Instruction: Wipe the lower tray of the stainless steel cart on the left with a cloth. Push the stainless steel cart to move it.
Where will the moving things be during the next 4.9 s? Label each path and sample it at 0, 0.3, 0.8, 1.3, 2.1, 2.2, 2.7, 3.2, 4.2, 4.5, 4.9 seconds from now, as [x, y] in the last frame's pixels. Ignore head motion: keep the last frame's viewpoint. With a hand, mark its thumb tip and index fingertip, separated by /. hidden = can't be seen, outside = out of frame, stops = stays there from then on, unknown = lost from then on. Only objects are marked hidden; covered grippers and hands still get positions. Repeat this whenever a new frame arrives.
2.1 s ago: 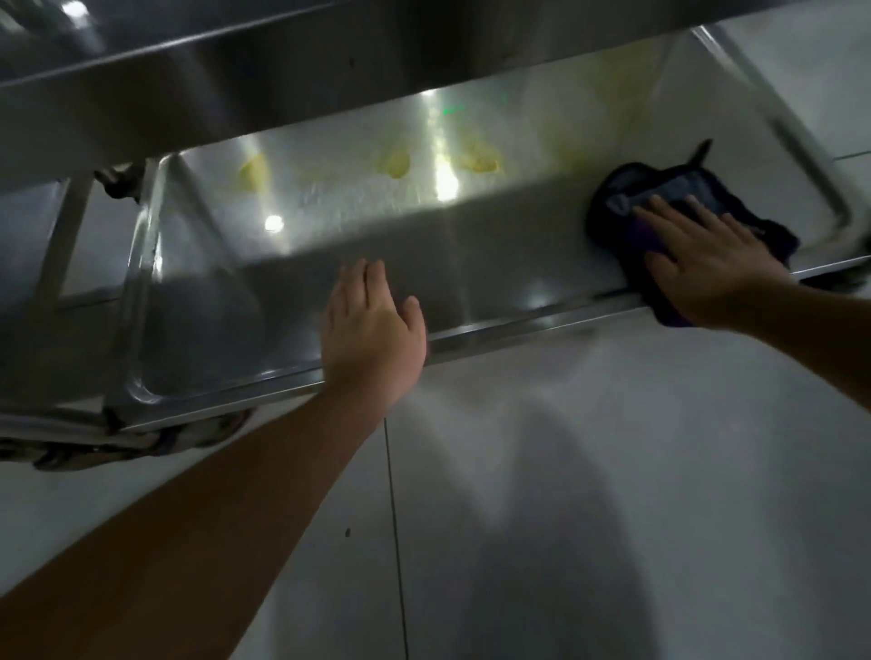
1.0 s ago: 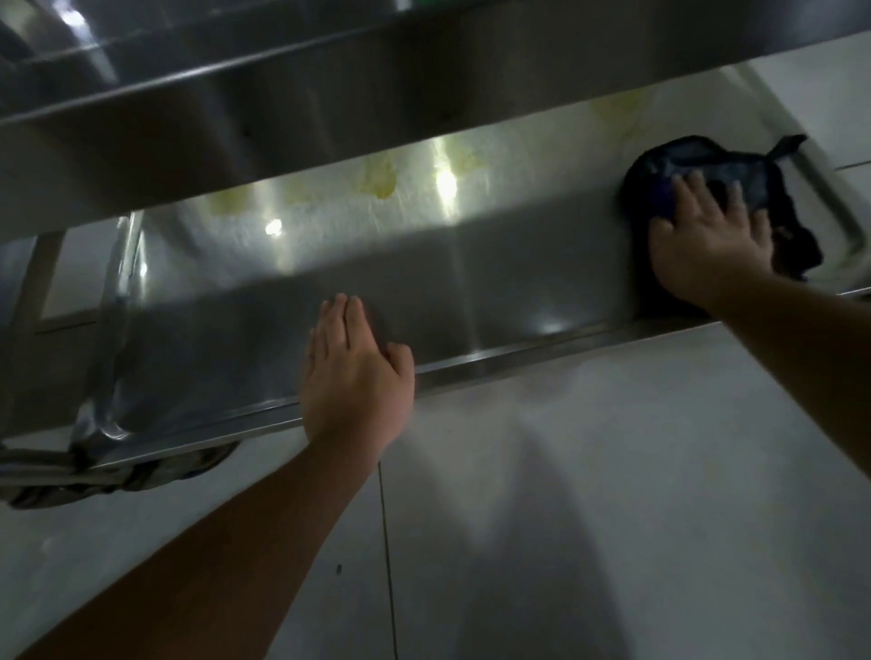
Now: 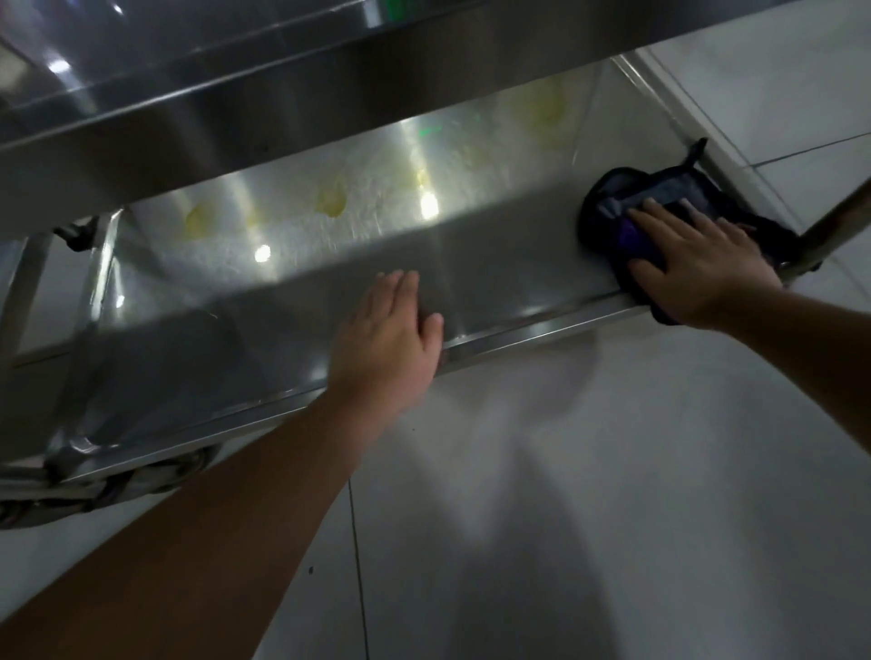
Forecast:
purple and dark gray cloth: [678, 229] [652, 240] [701, 203] [504, 215] [671, 257] [614, 280] [511, 348] outside hidden hidden hidden
left hand: [430, 312]/[405, 270] [488, 312]/[462, 267] [489, 314]/[464, 270] [489, 317]/[459, 272] [480, 321]/[458, 277] [481, 322]/[460, 278] [371, 376]/[366, 334] outside unknown
right hand: [622, 259]/[636, 206] [600, 267]/[610, 216] [655, 220]/[660, 176] [466, 243]/[463, 200] [618, 284]/[662, 246] [565, 329]/[603, 275] [532, 379]/[489, 350] outside unknown

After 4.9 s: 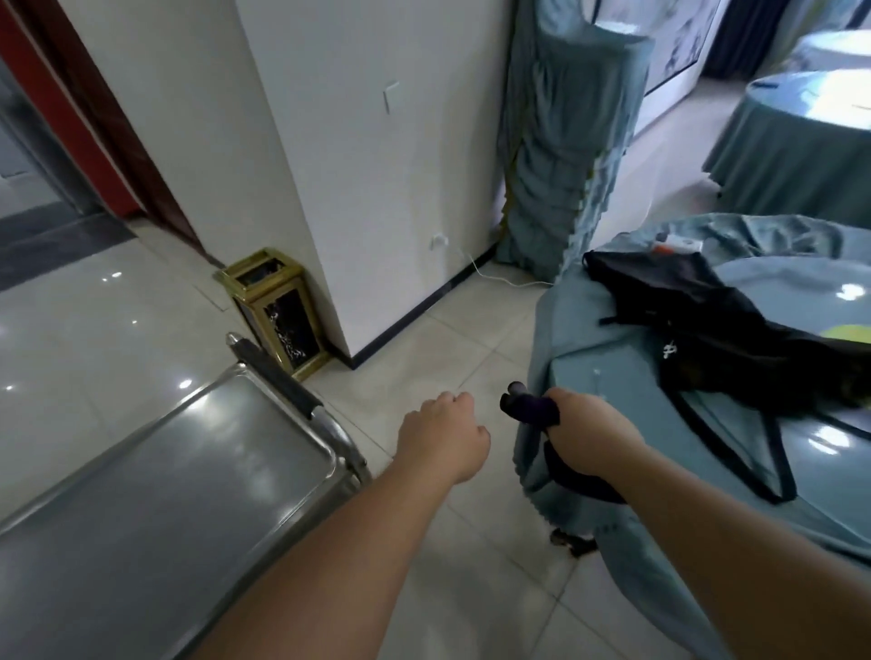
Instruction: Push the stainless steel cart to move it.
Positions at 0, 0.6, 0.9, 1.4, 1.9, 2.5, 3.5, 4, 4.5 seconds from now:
purple and dark gray cloth: [547, 429] [505, 299] [476, 266] [382, 232] [282, 230] [177, 245] [29, 365] [47, 393] [162, 390]
left hand: [478, 422]/[467, 406] [447, 288]/[444, 286] [412, 264]/[406, 264] [337, 251]/[326, 256] [244, 254]/[233, 260] [154, 274]/[141, 287] [72, 380]/[74, 402] [124, 366]/[141, 381] [207, 360]/[222, 370]
right hand: [559, 417]/[553, 419] [506, 290]/[507, 294] [479, 258]/[477, 260] [385, 227]/[382, 228] [279, 226]/[270, 228] [175, 240]/[171, 241] [19, 367]/[13, 374] [40, 397]/[46, 398] [165, 392]/[172, 391]

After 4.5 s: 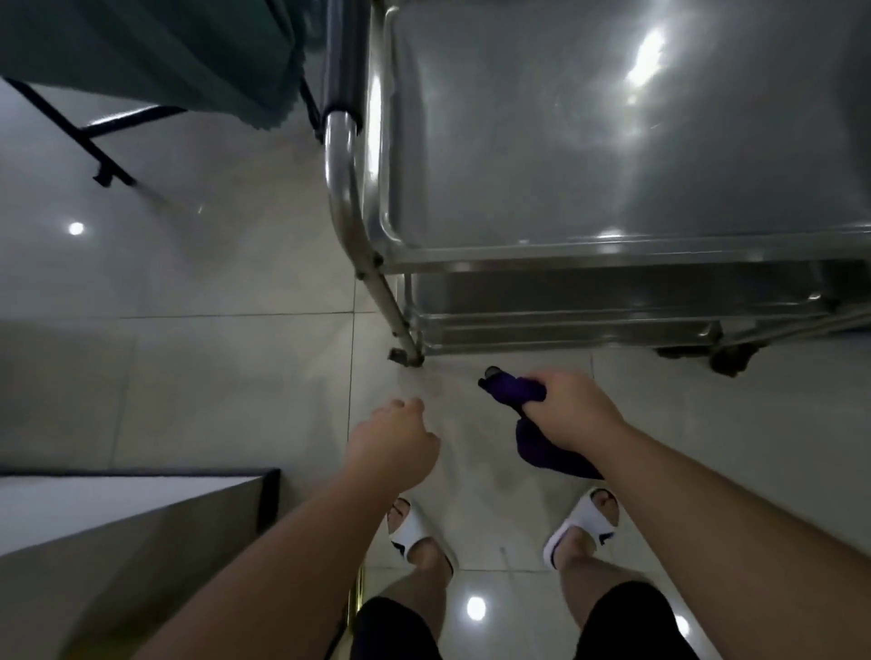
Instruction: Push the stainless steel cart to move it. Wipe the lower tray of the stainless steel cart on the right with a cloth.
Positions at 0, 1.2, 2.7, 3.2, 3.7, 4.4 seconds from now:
purple and dark gray cloth: [531, 415] [469, 333] [434, 315] [462, 268] [433, 318] [425, 315]
left hand: [428, 430]/[420, 405] [433, 371]/[430, 361] [415, 337]/[414, 342] stops
right hand: [529, 403]/[517, 395] [470, 326]/[467, 322] [427, 325]/[418, 306] [449, 273]/[449, 256] [430, 327]/[412, 317] [411, 325]/[397, 315]

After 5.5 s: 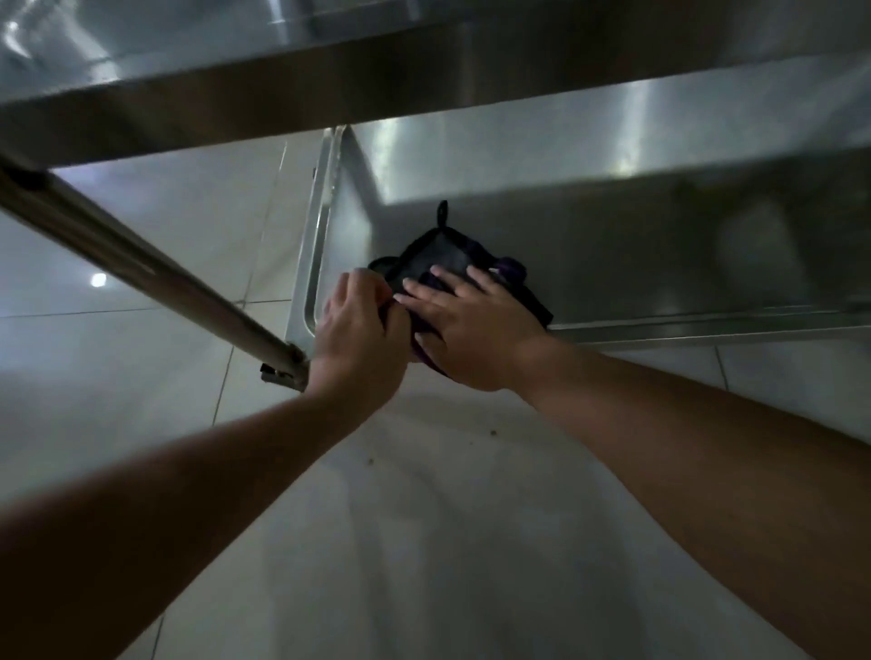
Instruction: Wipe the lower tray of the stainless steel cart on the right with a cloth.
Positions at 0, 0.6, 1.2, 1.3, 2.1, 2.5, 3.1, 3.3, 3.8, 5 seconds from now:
purple and dark gray cloth: [456, 286] [475, 265] [702, 174] [667, 184] [713, 262] [644, 267] [837, 252] [641, 269] outside [716, 221]
left hand: [394, 304]/[392, 301] [388, 294]/[359, 256] [388, 292]/[357, 254] [390, 293]/[358, 254] [427, 278]/[387, 247] [549, 283]/[512, 239] [526, 263]/[510, 223] [523, 263]/[509, 223] [571, 271]/[535, 223] [588, 280]/[545, 231]
right hand: [417, 327]/[401, 288] [447, 290]/[428, 252] [664, 169]/[690, 145] [615, 176]/[639, 153] [677, 293]/[667, 252] [603, 304]/[586, 261] [772, 261]/[766, 223] [600, 302]/[585, 257] [851, 249]/[860, 211] [663, 236]/[660, 196]

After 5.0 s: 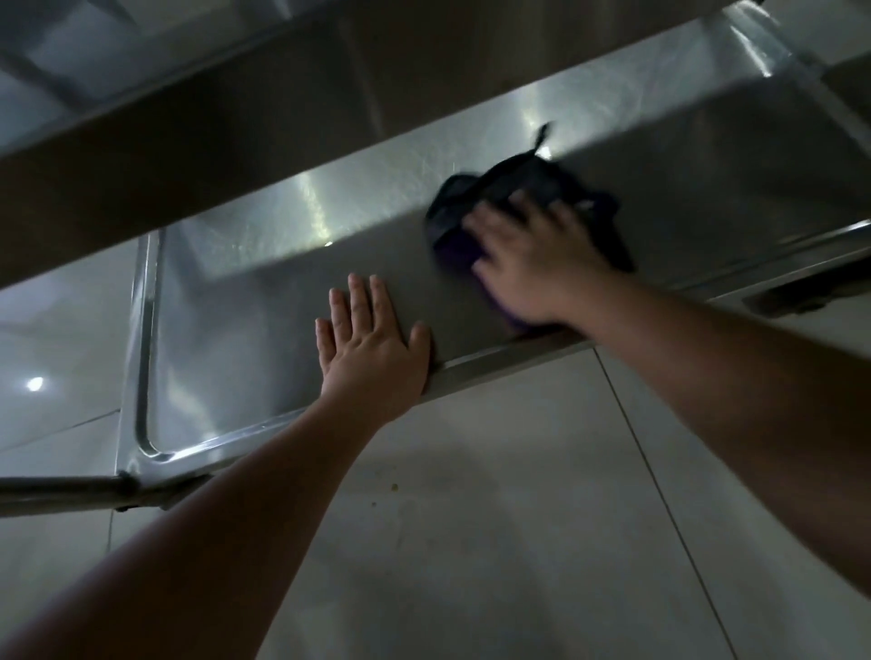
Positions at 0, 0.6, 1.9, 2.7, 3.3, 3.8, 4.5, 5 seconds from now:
purple and dark gray cloth: [524, 231] [767, 196] [628, 217] [615, 201] [797, 105] [716, 232] [493, 354] [513, 467]
left hand: [417, 322]/[369, 278] [419, 317]/[371, 273] [538, 287]/[491, 236] [545, 286]/[492, 235] [544, 287]/[494, 236] [543, 287]/[494, 237] [396, 406]/[383, 338] [384, 490]/[374, 415]
right hand: [475, 259]/[471, 216] [735, 219]/[724, 168] [582, 247]/[578, 199] [581, 231]/[567, 187] [779, 98]/[822, 55] [673, 271]/[700, 223] [527, 375]/[473, 370] [518, 474]/[461, 465]

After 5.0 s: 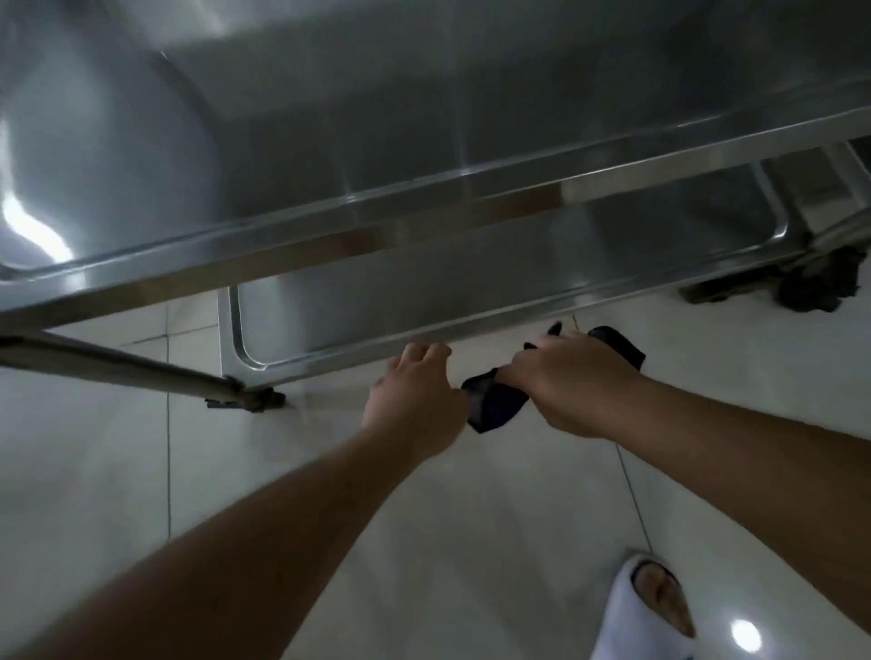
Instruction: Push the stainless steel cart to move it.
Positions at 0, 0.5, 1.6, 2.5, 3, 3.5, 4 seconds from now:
purple and dark gray cloth: [538, 378] [807, 612] hidden hidden hidden hidden hidden
left hand: [458, 387]/[445, 343] outside/[524, 537] unknown
right hand: [541, 382]/[503, 377] [870, 631]/[753, 581] unknown

